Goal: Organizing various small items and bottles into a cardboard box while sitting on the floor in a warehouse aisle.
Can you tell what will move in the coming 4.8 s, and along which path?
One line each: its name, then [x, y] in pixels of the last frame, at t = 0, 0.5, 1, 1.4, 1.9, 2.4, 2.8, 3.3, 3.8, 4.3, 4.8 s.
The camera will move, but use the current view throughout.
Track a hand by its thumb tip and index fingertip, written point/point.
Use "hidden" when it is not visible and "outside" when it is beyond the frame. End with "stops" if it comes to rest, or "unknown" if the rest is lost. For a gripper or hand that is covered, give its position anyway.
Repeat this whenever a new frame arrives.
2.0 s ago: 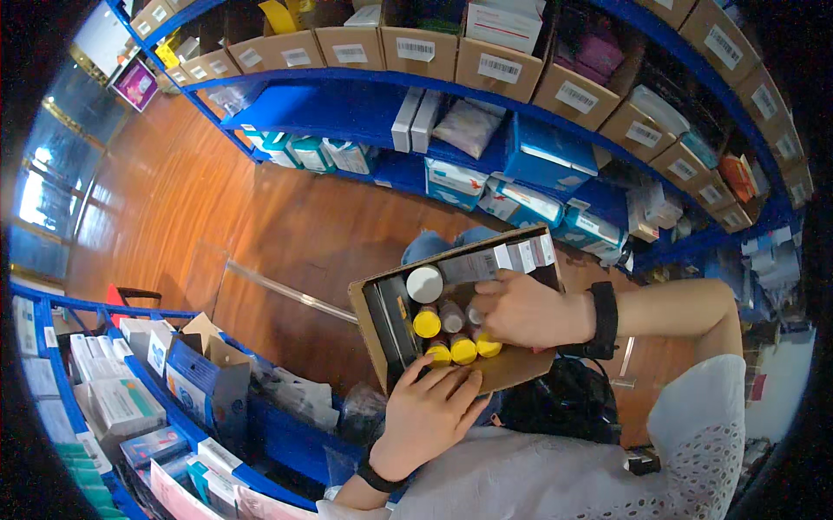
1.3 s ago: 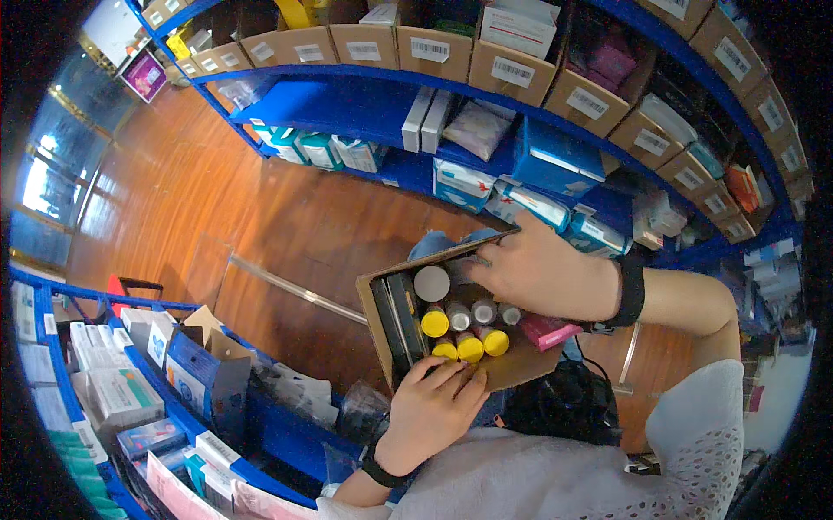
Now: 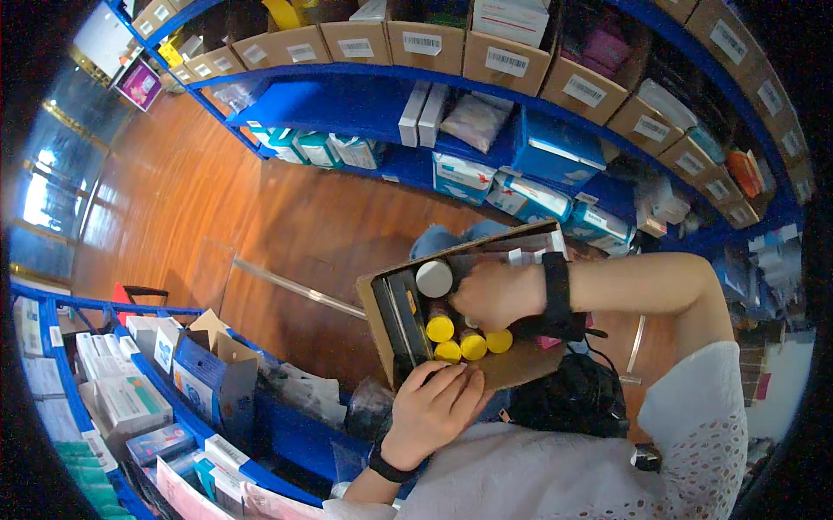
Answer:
open cardboard box: [463, 308] [462, 308] [466, 310] [466, 309] [468, 307] [478, 302] [468, 294] [473, 294] [472, 310] [479, 307] [480, 310]
large white bottle: [435, 279] [435, 279] [435, 280] [431, 282] [508, 290] [504, 441] [472, 424] [472, 428] [489, 442] [509, 437] [510, 438]
left hand: [483, 389]/[479, 375] [486, 391]/[484, 375] [488, 393]/[485, 377] [487, 391]/[484, 376] [502, 395]/[489, 367] [502, 416]/[498, 374] [483, 405]/[476, 375] [479, 405]/[479, 379] [493, 421]/[492, 393] [499, 411]/[501, 386] [498, 409]/[503, 386]
right hand: [490, 323]/[476, 309] [485, 320]/[448, 310] [472, 316]/[442, 294] [455, 297]/[439, 287] [533, 308]/[505, 274] [525, 441]/[485, 426] [644, 360]/[683, 246] unknown

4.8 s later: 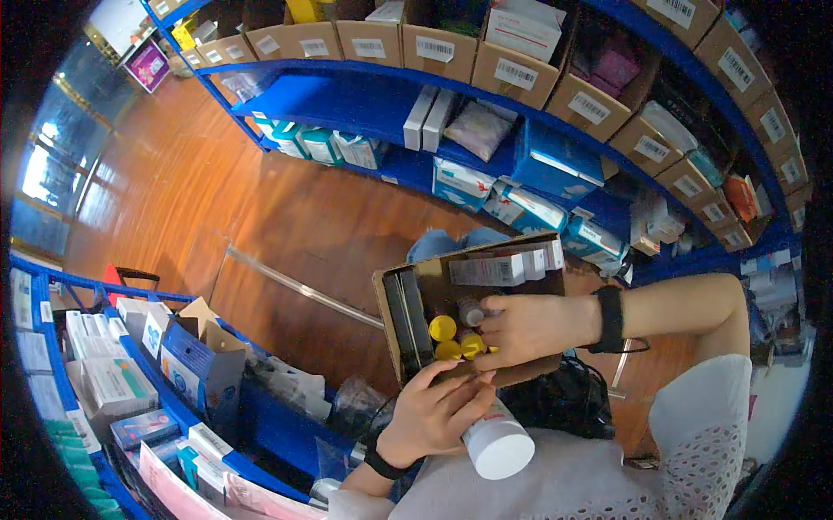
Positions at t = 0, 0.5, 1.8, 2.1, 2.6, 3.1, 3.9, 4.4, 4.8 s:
yellow-capped pink bottle: [496, 347] [487, 307] [431, 298] stops
yellow-capped pink bottle: [471, 346] [471, 346] [471, 346] [471, 346] [471, 346] [468, 356] [495, 290] [428, 282] [421, 273]
right hand: [498, 362]/[490, 353] [527, 329]/[518, 303] [446, 310]/[437, 289] [453, 310]/[437, 296] [498, 318]/[490, 313] [478, 363]/[472, 357] [530, 308]/[511, 283] [450, 290]/[421, 274] [467, 292]/[429, 272]

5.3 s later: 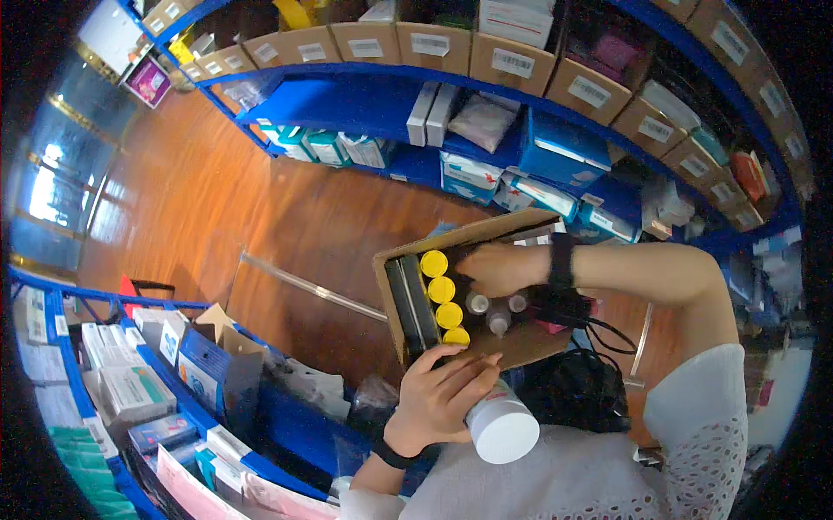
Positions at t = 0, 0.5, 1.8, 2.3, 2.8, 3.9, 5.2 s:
large white bottle: [501, 425] [480, 428] [499, 422] [497, 422] [498, 426] stops
small clear-capped spray bottle: [478, 303] [478, 303] [464, 284] [476, 298] stops
small clear-capped spray bottle: [498, 318] [498, 318] [498, 318] [498, 318] [498, 318] [498, 318] [474, 321]
right hand: [476, 289]/[472, 279] [461, 301]/[457, 285] [474, 291]/[473, 283] [531, 300]/[524, 289] [489, 311]/[475, 287] [490, 326]/[477, 315] [488, 322]/[458, 311]

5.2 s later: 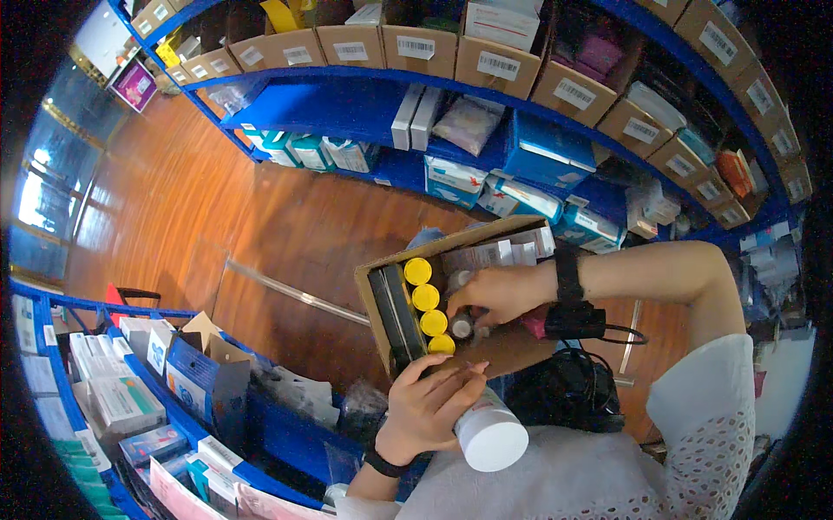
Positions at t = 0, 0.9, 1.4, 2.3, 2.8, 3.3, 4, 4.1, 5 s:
small clear-capped spray bottle: [483, 330] [483, 330] [483, 330] [485, 310] [490, 306] [476, 286] [456, 255] [456, 255] hidden
slim white and orange carton: [482, 257] [482, 257] [482, 257] [482, 257] [482, 257] [470, 271] [443, 282] stops
right hand: [476, 325]/[445, 315] [474, 308]/[453, 296] [482, 300]/[460, 283] [501, 312]/[497, 308] [501, 294]/[502, 290] [513, 289]/[516, 283] [476, 263]/[478, 257] [474, 263]/[474, 256] [466, 286]/[445, 264]

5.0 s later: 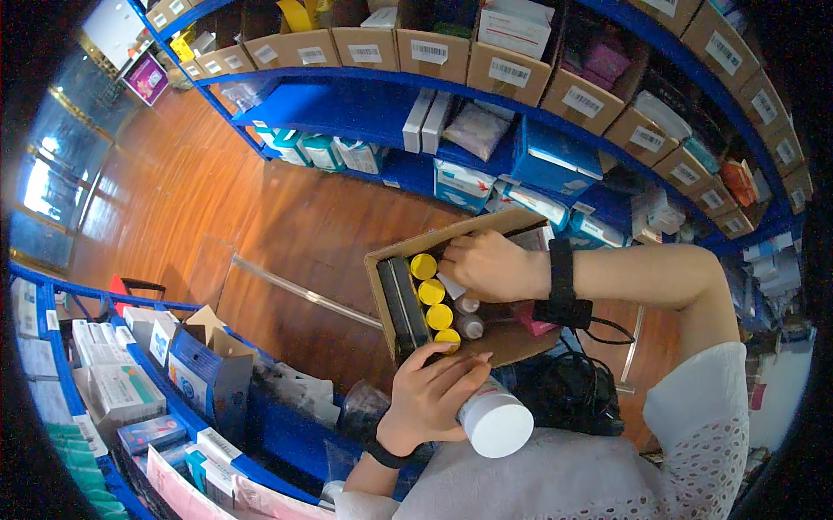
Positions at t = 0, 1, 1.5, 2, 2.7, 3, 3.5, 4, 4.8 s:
small clear-capped spray bottle: hidden [466, 263] [458, 266] [450, 280] stops
slim white and orange carton: [453, 283] [529, 278] [496, 322] [496, 322] [496, 322] [496, 322] [493, 315] [505, 310] [496, 319]
right hand: [471, 288]/[451, 266] [563, 264]/[542, 252] [467, 271]/[470, 268] [460, 281]/[462, 274] [473, 320]/[484, 303] [507, 312]/[503, 297] [521, 316]/[511, 302] [518, 323]/[504, 295] [515, 279]/[509, 265]

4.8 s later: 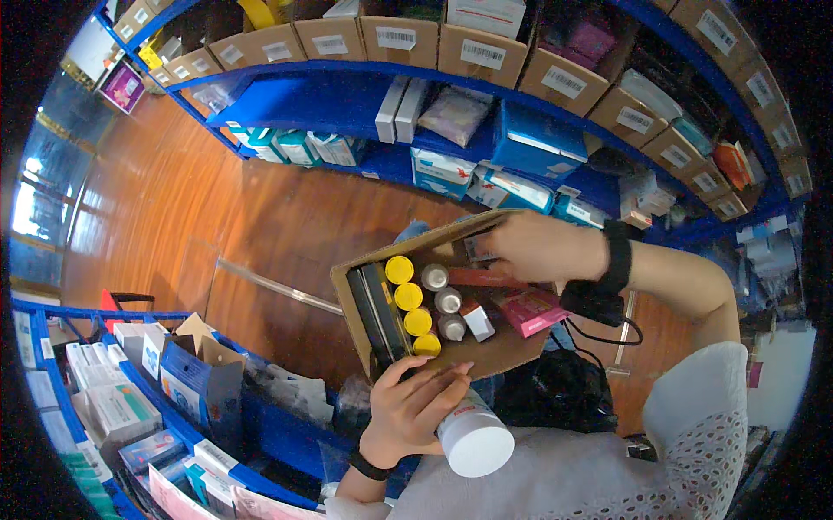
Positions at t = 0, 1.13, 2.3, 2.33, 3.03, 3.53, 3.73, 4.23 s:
slim white and orange carton: [484, 278] [461, 263] [467, 288] stops
slim white and orange carton: [488, 246] [488, 246] [488, 246] [488, 246] [501, 241] [491, 253] [484, 255] [458, 260]
right hand: [497, 274]/[490, 259] [497, 286]/[469, 272] [479, 280]/[468, 260] [486, 278]/[474, 257] [538, 243]/[526, 218] [532, 270]/[517, 235] [522, 271]/[500, 232] [492, 264]/[459, 238]

